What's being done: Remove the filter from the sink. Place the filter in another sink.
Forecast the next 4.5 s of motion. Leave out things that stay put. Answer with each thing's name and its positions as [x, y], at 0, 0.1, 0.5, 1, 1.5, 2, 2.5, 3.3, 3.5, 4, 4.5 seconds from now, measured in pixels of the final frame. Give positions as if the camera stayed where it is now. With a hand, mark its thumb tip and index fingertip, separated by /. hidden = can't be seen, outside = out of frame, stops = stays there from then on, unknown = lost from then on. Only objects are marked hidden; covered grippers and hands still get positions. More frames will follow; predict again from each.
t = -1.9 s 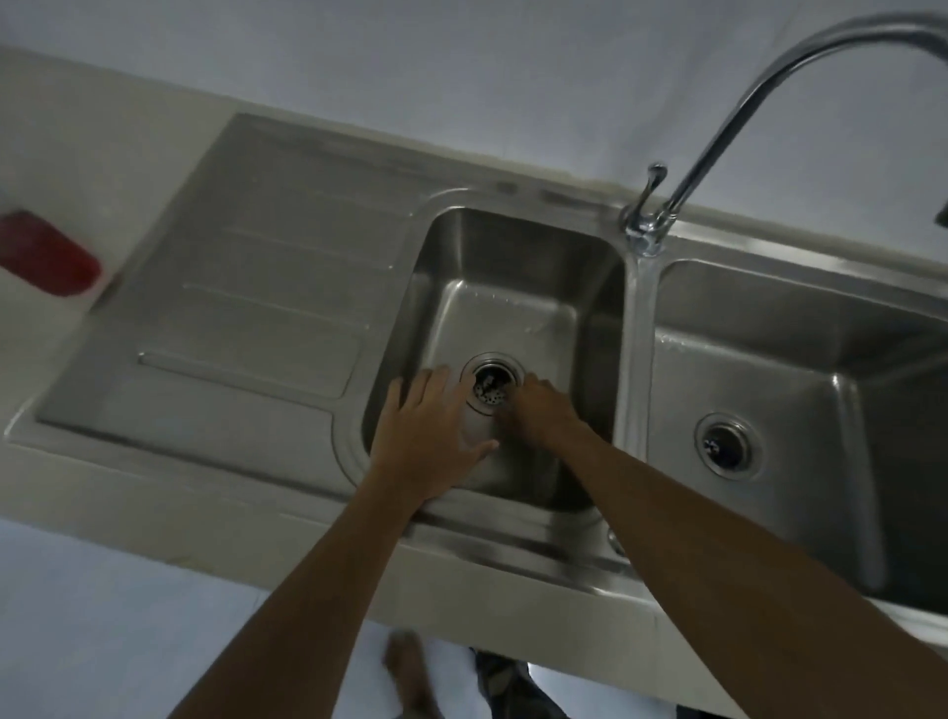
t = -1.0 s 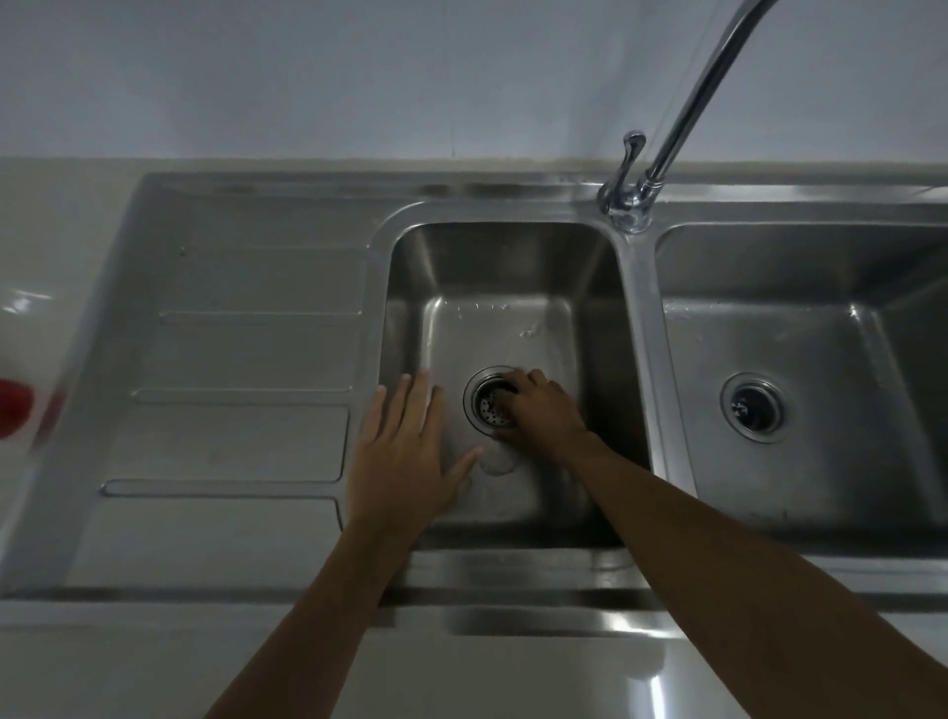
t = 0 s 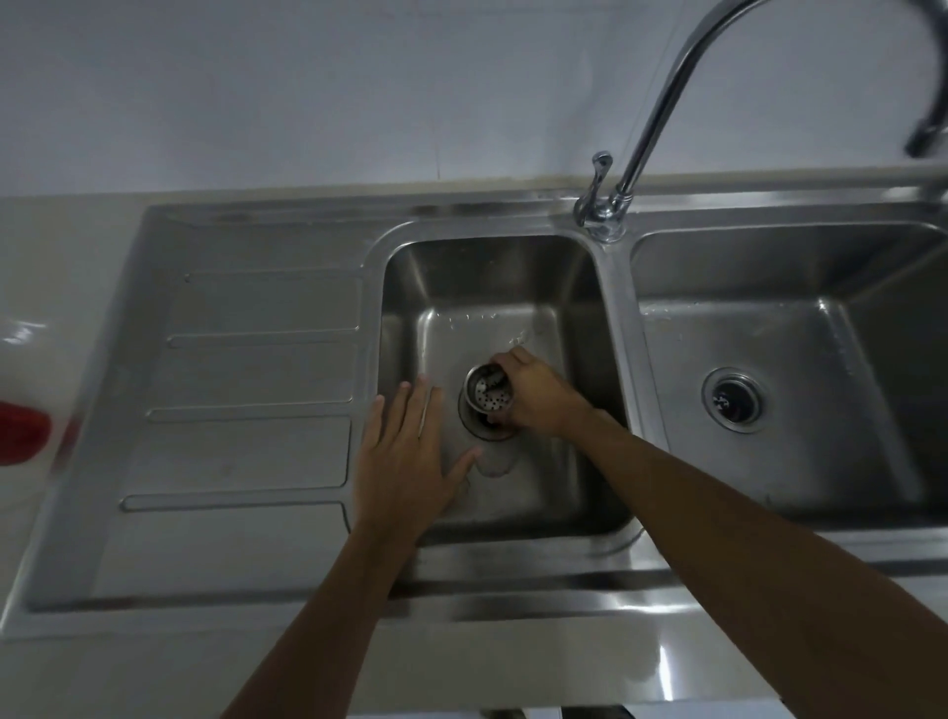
metal sink strainer cup: [489, 390] [499, 370] [752, 354] [824, 428] [818, 443] [813, 438] [832, 441] stops
metal sink strainer cup: [735, 400] [735, 400] [735, 400] [735, 400] [735, 400] [735, 400] [738, 400] [749, 394] [735, 413] [730, 432] hidden
left hand: [477, 446]/[427, 389] [496, 443]/[440, 382] [724, 448]/[665, 358] [754, 462]/[710, 388] [758, 456]/[714, 386] [759, 456]/[716, 390] [755, 461]/[715, 392] [762, 460]/[711, 400] [760, 461]/[711, 399] [777, 458]/[718, 395] outside
right hand: [491, 423]/[494, 363] [498, 408]/[504, 341] [732, 404]/[763, 319] [823, 459]/[841, 409] [826, 468]/[832, 421] [806, 438]/[810, 397] [745, 428]/[739, 416] [747, 417]/[746, 375] [734, 442]/[740, 380] [730, 466]/[726, 401] outside

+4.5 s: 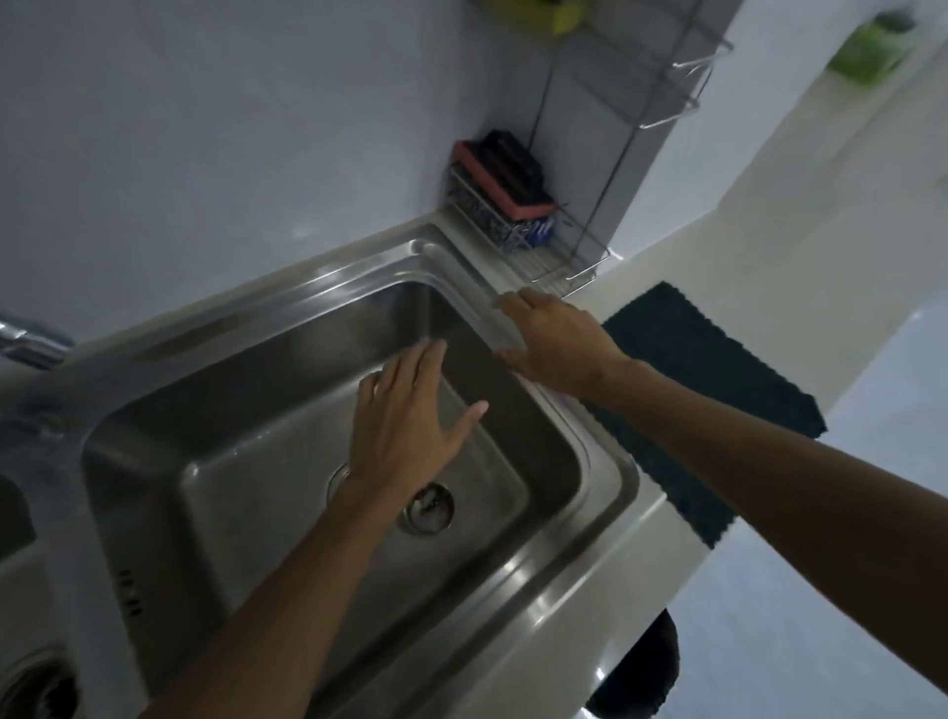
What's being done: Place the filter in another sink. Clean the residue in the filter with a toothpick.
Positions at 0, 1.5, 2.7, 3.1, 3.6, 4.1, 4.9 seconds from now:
metal sink strainer cup: hidden [369, 549] [571, 555] outside [683, 670] [629, 655] [604, 642]
red toothpick: hidden hidden [658, 549] outside [693, 688] [644, 669] [628, 660]
left hand: [482, 402]/[436, 341] [431, 449]/[386, 395] [593, 582]/[534, 458] outside/[829, 652] [687, 698]/[668, 645] [627, 678]/[621, 635] [593, 659]/[598, 625]
right hand: [492, 353]/[493, 299] [453, 272]/[453, 264] [669, 543]/[674, 530] outside [694, 684]/[691, 684] [650, 673]/[648, 673] [628, 655]/[625, 654]

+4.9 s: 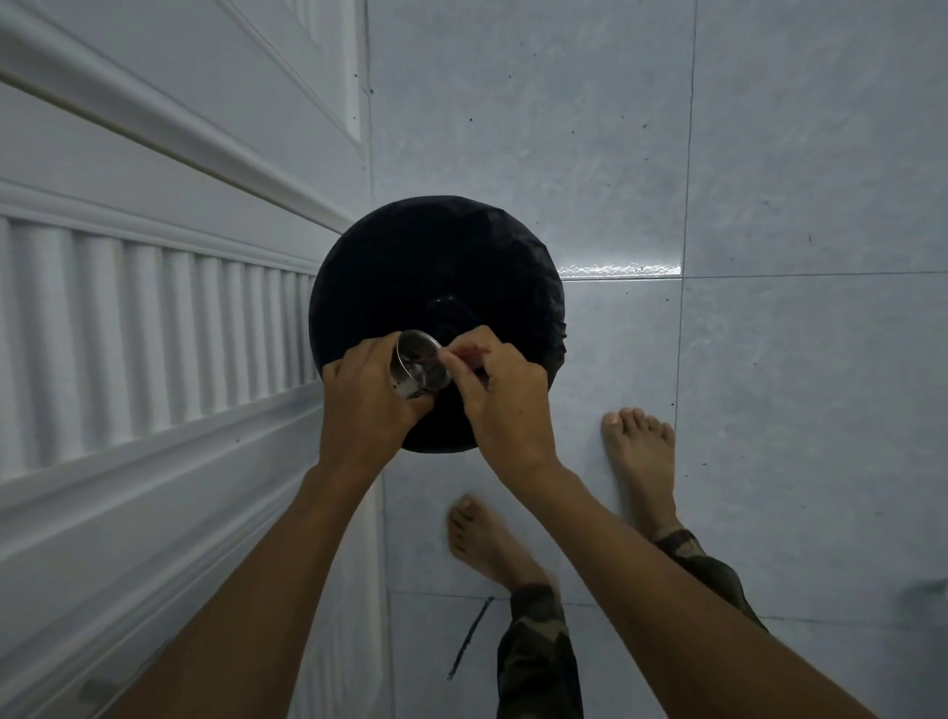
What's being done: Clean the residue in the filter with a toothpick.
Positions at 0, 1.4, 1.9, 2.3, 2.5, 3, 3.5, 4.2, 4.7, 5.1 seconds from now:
metal sink strainer cup: [419, 365] [422, 367] [410, 366] [417, 364] [421, 370] [407, 376] [410, 376] [412, 367] [402, 371] [403, 382]
red toothpick: [456, 354] [456, 357] [449, 356] [451, 358] [457, 365] [432, 373] [445, 356] [453, 351] [433, 368] [463, 345]
left hand: [435, 393]/[409, 344] [447, 389]/[422, 368] [432, 397]/[408, 339] [439, 394]/[413, 334] [440, 399]/[416, 340] [441, 396]/[413, 366] [440, 392]/[405, 364] [427, 395]/[395, 339] [427, 386]/[400, 353] [424, 395]/[397, 364]
right hand: [446, 352]/[448, 351] [454, 349]/[459, 349] [463, 346]/[468, 347] [463, 352]/[468, 356] [469, 359]/[471, 361] [438, 367]/[444, 367] [458, 347]/[465, 348] [469, 340]/[473, 342] [438, 365]/[442, 364] [472, 338]/[477, 339]

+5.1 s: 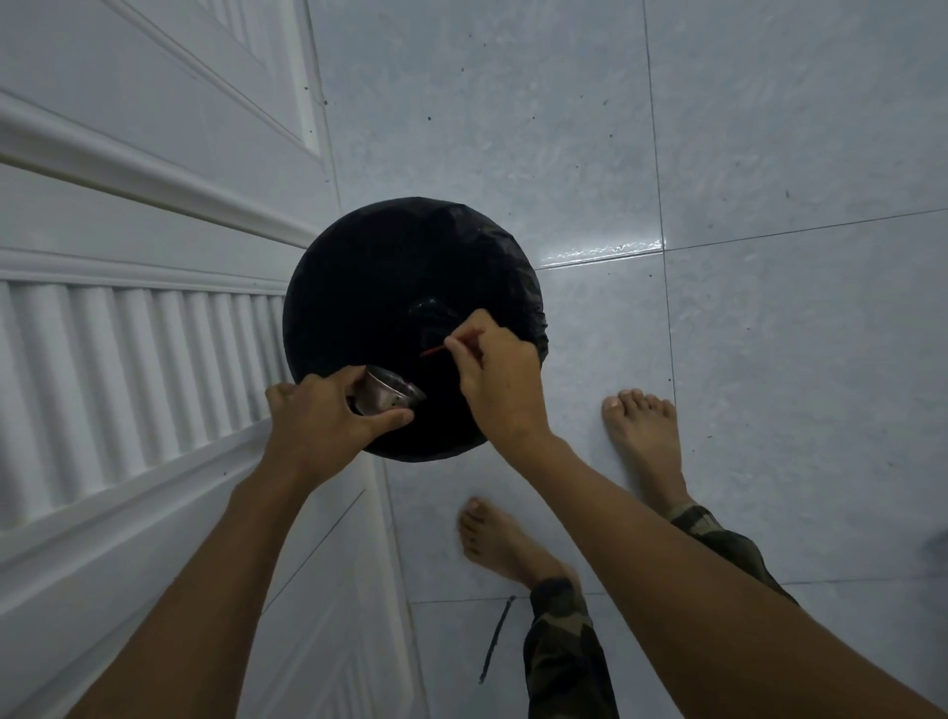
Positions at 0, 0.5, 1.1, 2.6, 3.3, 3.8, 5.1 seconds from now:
metal sink strainer cup: [385, 393] [389, 390] [391, 380] [399, 376] [389, 387] [369, 379] hidden
red toothpick: [441, 348] [426, 368] [444, 348] [420, 378] [423, 369] [436, 356] hidden
left hand: [409, 404]/[379, 375] [413, 405]/[382, 373] [413, 402]/[376, 353] [422, 400]/[391, 347] [412, 395]/[389, 367] [407, 411]/[336, 342] unknown
right hand: [450, 340]/[456, 340] [438, 356]/[445, 356] [457, 341]/[464, 343] [423, 372]/[430, 369] [433, 357]/[440, 357] [446, 343]/[460, 345] unknown

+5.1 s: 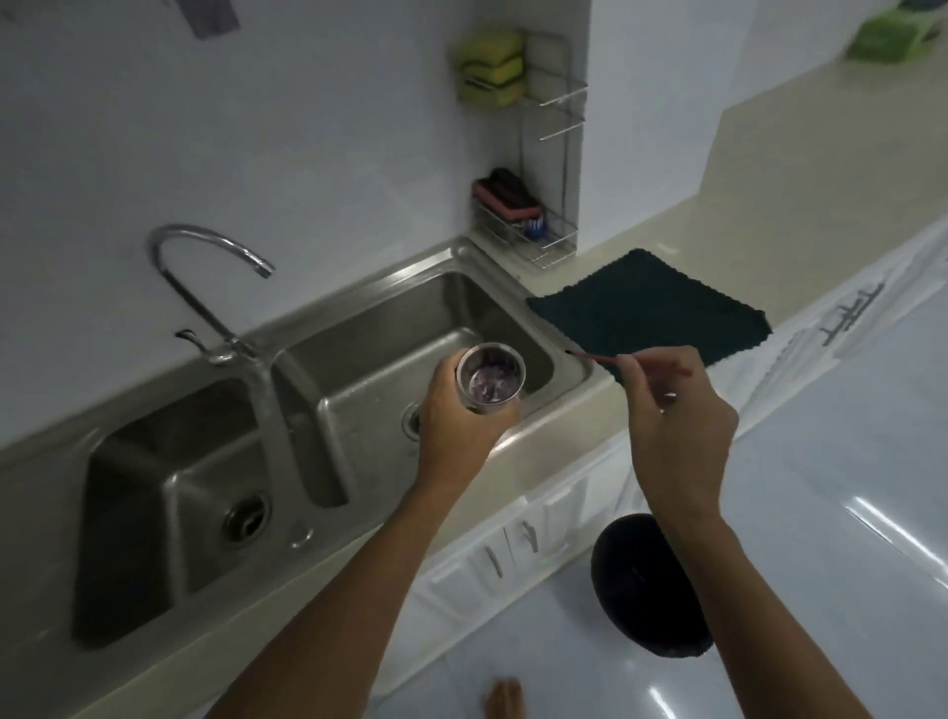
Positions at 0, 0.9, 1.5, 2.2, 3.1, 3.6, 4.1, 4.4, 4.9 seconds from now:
metal sink strainer cup: hidden [443, 386] [456, 392] [672, 373] [690, 583] [681, 575] [676, 572] stops
metal sink strainer cup: [490, 377] [409, 444] [403, 445] [403, 445] hidden hidden hidden hidden hidden
red toothpick: [610, 359] [461, 353] [490, 348] [696, 351] [675, 605] [661, 587] [654, 589] stops
left hand: [520, 403]/[481, 353] [428, 460]/[404, 433] [475, 434]/[467, 399] [661, 434]/[633, 341] [661, 611]/[664, 574] [651, 600]/[656, 564] [637, 592]/[650, 562] [633, 588]/[650, 557] [630, 586]/[642, 563]
right hand: [625, 360]/[633, 356] [464, 348]/[469, 348] [493, 344]/[498, 345] [705, 349]/[713, 349] [677, 605]/[677, 607] [667, 589]/[665, 593] [660, 593]/[657, 596] stops

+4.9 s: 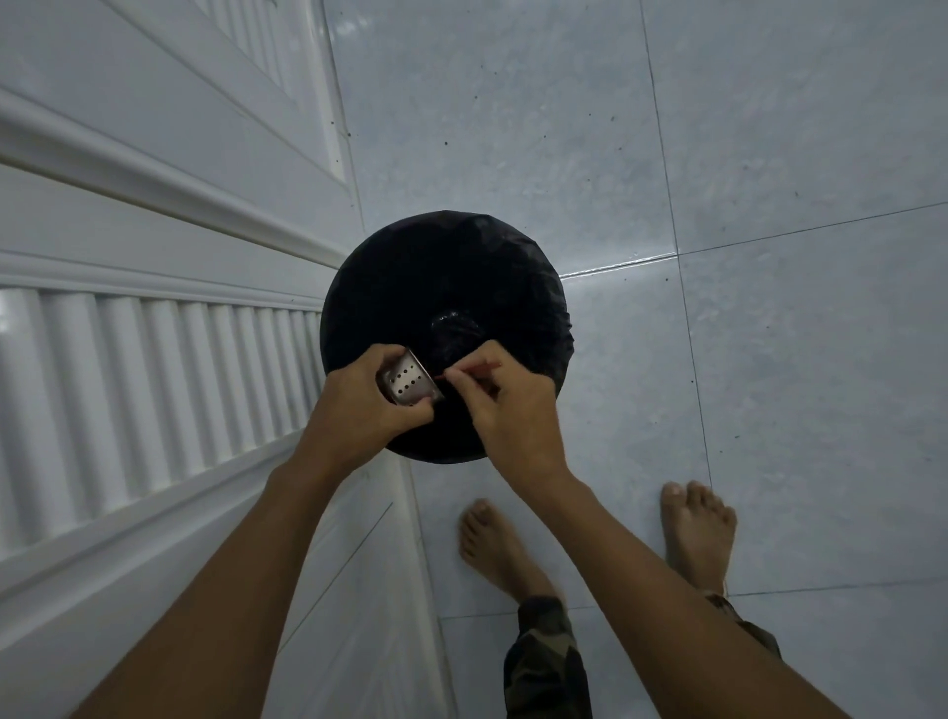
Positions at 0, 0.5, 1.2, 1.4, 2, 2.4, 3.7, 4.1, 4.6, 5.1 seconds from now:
metal sink strainer cup: [407, 379] [403, 378] [407, 380] [398, 386] [397, 397] [405, 393] [418, 414] hidden hidden hidden
red toothpick: [447, 375] [466, 352] [437, 383] [439, 373] [459, 360] [442, 375] [493, 358] [589, 254] hidden hidden
left hand: [432, 405]/[409, 351] [427, 399]/[403, 354] [428, 414]/[406, 347] [423, 415]/[397, 350] [419, 416]/[395, 366] [426, 422]/[398, 367] [466, 414]/[407, 360] [496, 394]/[278, 290] unknown
right hand: [457, 371]/[460, 370] [480, 347]/[483, 348] [447, 380]/[452, 381] [453, 368]/[457, 369] [473, 352]/[476, 352] [440, 372]/[446, 369] [507, 353]/[515, 351] [651, 242]/[654, 253] unknown

